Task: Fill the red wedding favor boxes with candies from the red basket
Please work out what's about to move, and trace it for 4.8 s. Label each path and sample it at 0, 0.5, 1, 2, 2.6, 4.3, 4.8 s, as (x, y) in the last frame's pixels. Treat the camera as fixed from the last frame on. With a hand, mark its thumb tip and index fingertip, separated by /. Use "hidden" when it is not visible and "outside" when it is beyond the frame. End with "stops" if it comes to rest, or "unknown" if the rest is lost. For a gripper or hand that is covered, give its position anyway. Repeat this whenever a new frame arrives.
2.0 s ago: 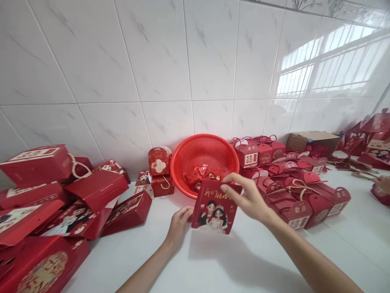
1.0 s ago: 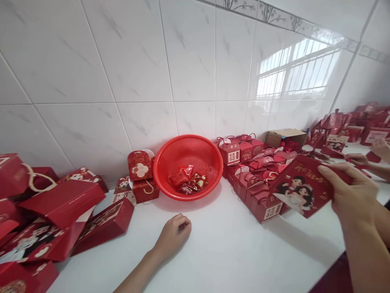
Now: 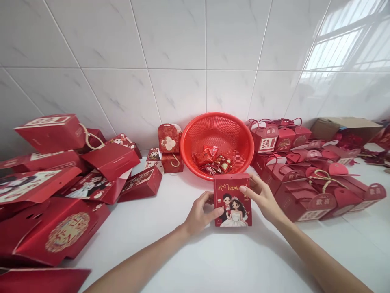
red favor box with bride and groom picture: (232, 202) (229, 210) (234, 218) (241, 203) (249, 190) hidden hidden
left hand: (224, 207)/(222, 196) (209, 188)/(213, 185) (220, 197)/(223, 199) (231, 220)/(228, 195) (218, 205)/(211, 186) (219, 206)/(219, 207) (217, 209)/(221, 208)
right hand: (240, 184)/(237, 176) (233, 197)/(228, 188) (242, 189)/(237, 189) (253, 179)/(249, 183) (267, 173)/(265, 176) unknown

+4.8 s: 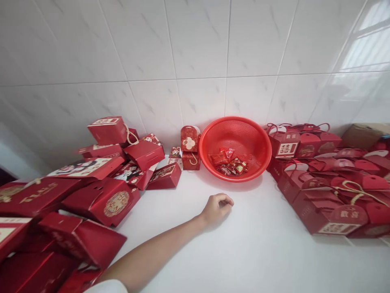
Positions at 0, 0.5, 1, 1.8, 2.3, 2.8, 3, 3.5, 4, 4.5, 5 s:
plain red favor box with oval window: (144, 154) (144, 154) (149, 153) (172, 142) (231, 218) (236, 208) (239, 204) (230, 201) stops
left hand: (230, 207)/(234, 207) (195, 156)/(198, 154) (147, 153)/(131, 148) (153, 144)/(149, 134) (232, 203)/(237, 195) (232, 174)/(232, 170) (240, 183)/(240, 179) (228, 169)/(229, 168) (226, 175)/(232, 178) (224, 178)/(229, 184) (228, 172)/(234, 173)

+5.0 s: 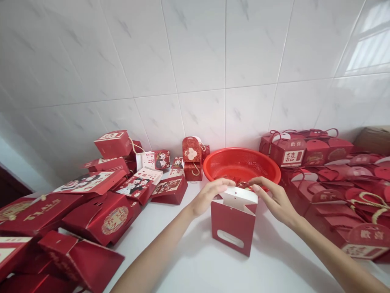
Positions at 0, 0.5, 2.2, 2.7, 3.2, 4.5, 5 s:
plain red favor box with oval window: (233, 221) (234, 226) (217, 228) stops
red plastic basket: (241, 171) (241, 171) (231, 165) (230, 165) (230, 166) hidden (231, 166)
left hand: (228, 187)/(236, 187) (231, 218)/(238, 214) (228, 191)/(227, 197) (228, 191)/(227, 192) (233, 185)/(225, 189) unknown
right hand: (255, 184)/(249, 189) (258, 191)/(251, 195) (247, 209)/(236, 197) (244, 210)/(237, 195) (245, 211)/(238, 196) (244, 215)/(232, 206) (243, 218)/(231, 210)

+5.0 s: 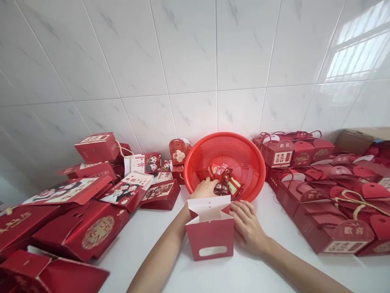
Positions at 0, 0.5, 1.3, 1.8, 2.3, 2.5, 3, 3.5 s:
small dark red paper strip: hidden hidden hidden hidden (233, 162) (239, 159) (239, 159) (264, 156)
left hand: (225, 198)/(220, 186) (220, 195)/(221, 186) (227, 194)/(224, 184) (224, 195)/(225, 187) (222, 189)/(225, 185) (226, 194)/(225, 185) (226, 193)/(227, 189) (226, 192)/(226, 192)
right hand: (236, 220)/(224, 214) (234, 222)/(223, 215) (234, 209)/(228, 210) (230, 192)/(226, 188) (233, 168)/(237, 172) (236, 164)/(241, 168) (237, 167)/(241, 164) (267, 149)/(275, 149)

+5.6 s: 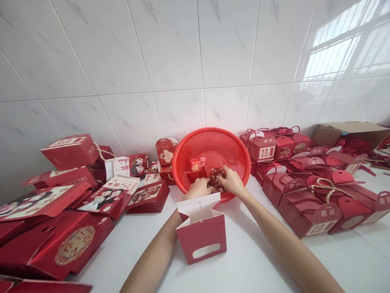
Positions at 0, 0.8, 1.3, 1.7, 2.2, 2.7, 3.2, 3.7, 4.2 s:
red and white wrapped candies: hidden (206, 177) (207, 171) (212, 170) (214, 169) (214, 170) (213, 171) (216, 171) (227, 166)
right hand: (221, 176)/(219, 175) (216, 177)/(218, 176) (219, 178)/(215, 174) (213, 171)/(217, 175) (214, 174)/(216, 173) (216, 172)/(216, 173) (214, 175)/(218, 172) (216, 171)/(219, 172) (226, 166)/(229, 169)

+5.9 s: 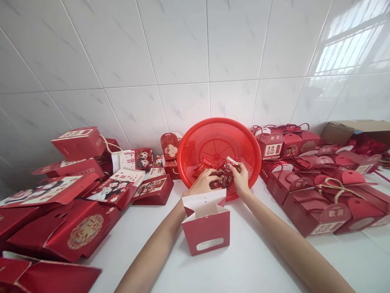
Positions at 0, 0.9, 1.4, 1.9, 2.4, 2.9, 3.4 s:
red and white wrapped candies: (231, 164) (233, 164) (231, 164) (228, 166) (218, 172) (220, 173) (220, 174)
right hand: (230, 164)/(232, 166) (231, 164)/(233, 166) (230, 164)/(233, 166) (228, 166)/(230, 165) (219, 174)/(220, 173) (221, 173)/(224, 174) (222, 173)/(225, 173)

